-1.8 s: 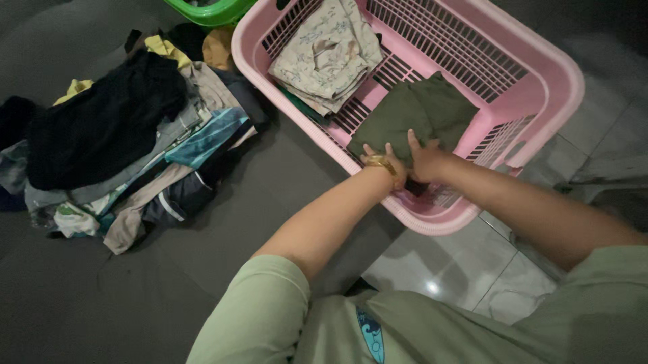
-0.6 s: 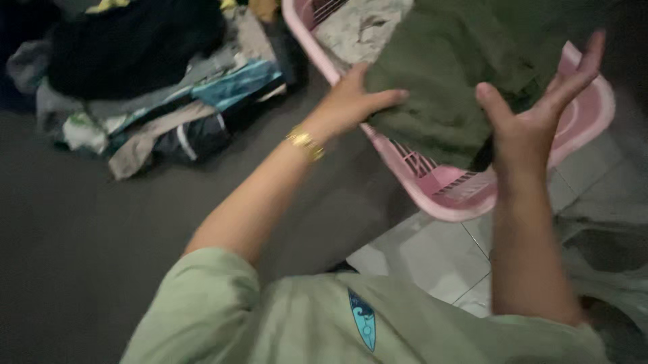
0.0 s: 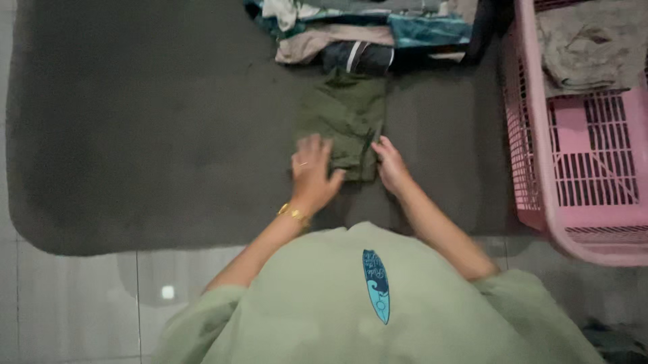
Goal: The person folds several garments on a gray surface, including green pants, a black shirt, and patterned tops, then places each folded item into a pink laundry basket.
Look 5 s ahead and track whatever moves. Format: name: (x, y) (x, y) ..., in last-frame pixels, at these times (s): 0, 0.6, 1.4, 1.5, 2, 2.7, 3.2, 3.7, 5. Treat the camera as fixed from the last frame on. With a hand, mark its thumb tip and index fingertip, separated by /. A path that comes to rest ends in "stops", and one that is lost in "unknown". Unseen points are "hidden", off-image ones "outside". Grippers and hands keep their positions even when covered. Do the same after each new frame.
olive green pants: (344, 123) (307, 136) (252, 164) (251, 160) (259, 166) (270, 174) (272, 171) (236, 180) (183, 171)
left hand: (340, 175)/(326, 141) (227, 141)/(236, 154) (190, 166)/(169, 162) (174, 165)/(153, 159) (130, 187)/(104, 181) (229, 141)/(229, 119) (300, 182)/(283, 140) (304, 177)/(301, 146) (198, 222)/(201, 222)
right hand: (371, 143)/(374, 133) (345, 166)/(352, 134) (286, 166)/(306, 154) (317, 146)/(335, 136) (429, 158)/(452, 136) (415, 151)/(422, 147) (427, 136)/(418, 146) (330, 99)/(335, 81) (192, 218)/(173, 167)

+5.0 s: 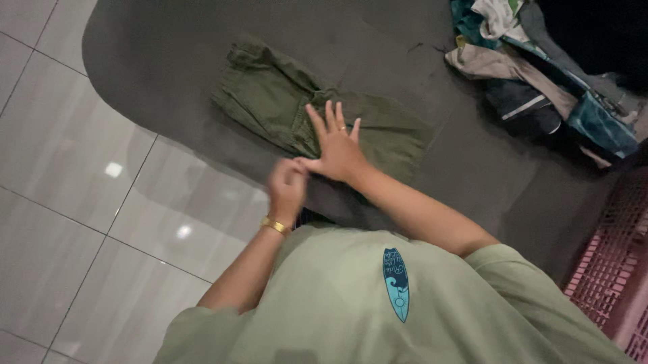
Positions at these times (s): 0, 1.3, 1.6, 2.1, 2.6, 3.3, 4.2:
olive green pants: (319, 116) (328, 119) (392, 163) (375, 159) (425, 179) (431, 183) (423, 183)
left hand: (298, 170)/(302, 172) (240, 81)/(217, 60) (249, 71)/(230, 58) (256, 70)/(243, 70) (364, 102)/(356, 75) (383, 159)/(383, 122) (416, 181)/(431, 153)
right hand: (298, 164)/(311, 106) (385, 144)/(388, 121) (543, 240)/(564, 233) (362, 143)/(383, 111) (317, 138)/(332, 113) (355, 154)/(360, 134) (513, 231)/(520, 237)

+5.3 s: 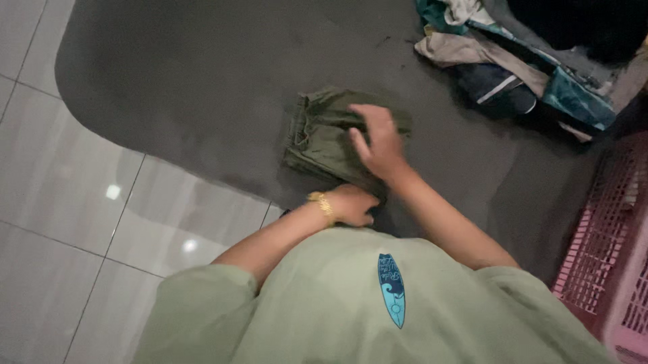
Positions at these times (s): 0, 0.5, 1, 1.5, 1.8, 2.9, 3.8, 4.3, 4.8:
olive green pants: (339, 136) (341, 136) (341, 144) (340, 141) (339, 143) (443, 137) outside (622, 297) outside
left hand: (375, 222)/(380, 218) (326, 123)/(309, 85) (324, 119)/(307, 89) (321, 102)/(318, 99) (317, 96)/(316, 99) (450, 122)/(447, 123) outside (604, 288)/outside outside
right hand: (352, 130)/(354, 107) (335, 158)/(356, 117) (357, 139)/(373, 108) (362, 133)/(374, 102) (362, 133)/(374, 103) (419, 184)/(470, 146) outside outside outside

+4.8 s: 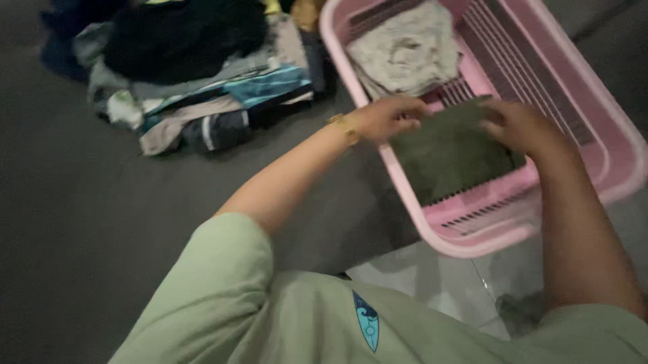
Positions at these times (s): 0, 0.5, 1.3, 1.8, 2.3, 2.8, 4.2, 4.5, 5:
olive green pants: (456, 150) (438, 128) stops
black shorts: (184, 38) (184, 38) (222, 176) (202, 222) (97, 240) outside (175, 228) (189, 225) (194, 219)
left hand: (414, 128)/(422, 118) (218, 160)/(219, 153) (191, 204)/(208, 198) (179, 243)/(176, 235) outside outside (142, 253)/(119, 248) (148, 287)/(136, 288) (180, 242)/(174, 248)
right hand: (482, 127)/(483, 106) (229, 89)/(225, 78) (239, 264)/(237, 265) (179, 218)/(145, 215) (65, 183)/(54, 164) (48, 164)/(40, 157) (249, 205)/(260, 203) (267, 197)/(271, 194) (262, 199)/(268, 197)

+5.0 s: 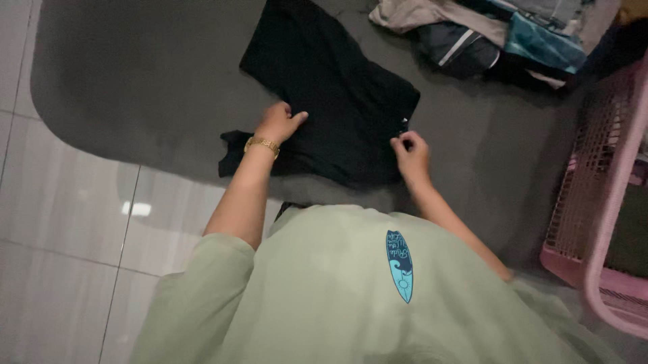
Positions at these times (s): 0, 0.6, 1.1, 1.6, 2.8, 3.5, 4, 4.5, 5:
black shorts: (329, 106) (384, 74) (442, 56) (353, 101) (363, 124) (378, 133) (378, 141) (323, 115) (305, 113)
left hand: (303, 115)/(290, 114) (295, 69)/(296, 45) (309, 36)/(300, 30) (310, 18)/(307, 6) (360, 128)/(363, 109) (355, 93)/(360, 72) (344, 144)/(361, 124) (358, 163)/(357, 141) (336, 152)/(325, 119)
right hand: (396, 141)/(402, 144) (487, 94)/(496, 53) (613, 41)/(634, 15) (488, 95)/(489, 91) (424, 129)/(437, 107) (453, 163)/(456, 156) (462, 151)/(460, 151) (324, 109)/(332, 95) (314, 133)/(305, 107)

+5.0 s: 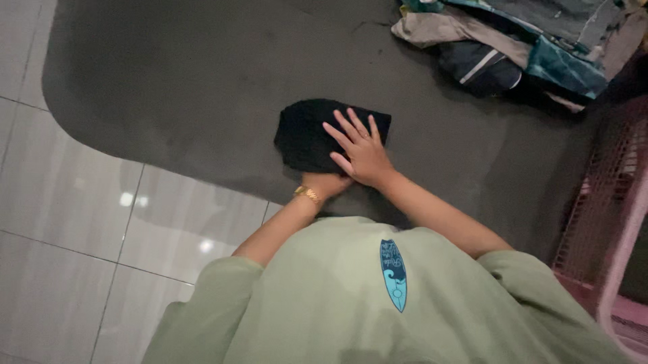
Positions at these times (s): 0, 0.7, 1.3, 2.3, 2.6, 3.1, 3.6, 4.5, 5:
black shorts: (324, 133) (356, 152) outside outside outside outside stops
gray patterned top: (562, 18) (562, 18) (562, 18) (562, 18) (562, 18) (562, 18) outside outside outside
left hand: (354, 174)/(343, 140) (341, 157)/(340, 154) outside outside outside outside (618, 54)/(615, 28) (559, 2)/outside (535, 26)/(547, 5)
right hand: (333, 156)/(326, 129) (385, 160)/(375, 147) outside outside outside outside outside (622, 158)/(602, 152) outside

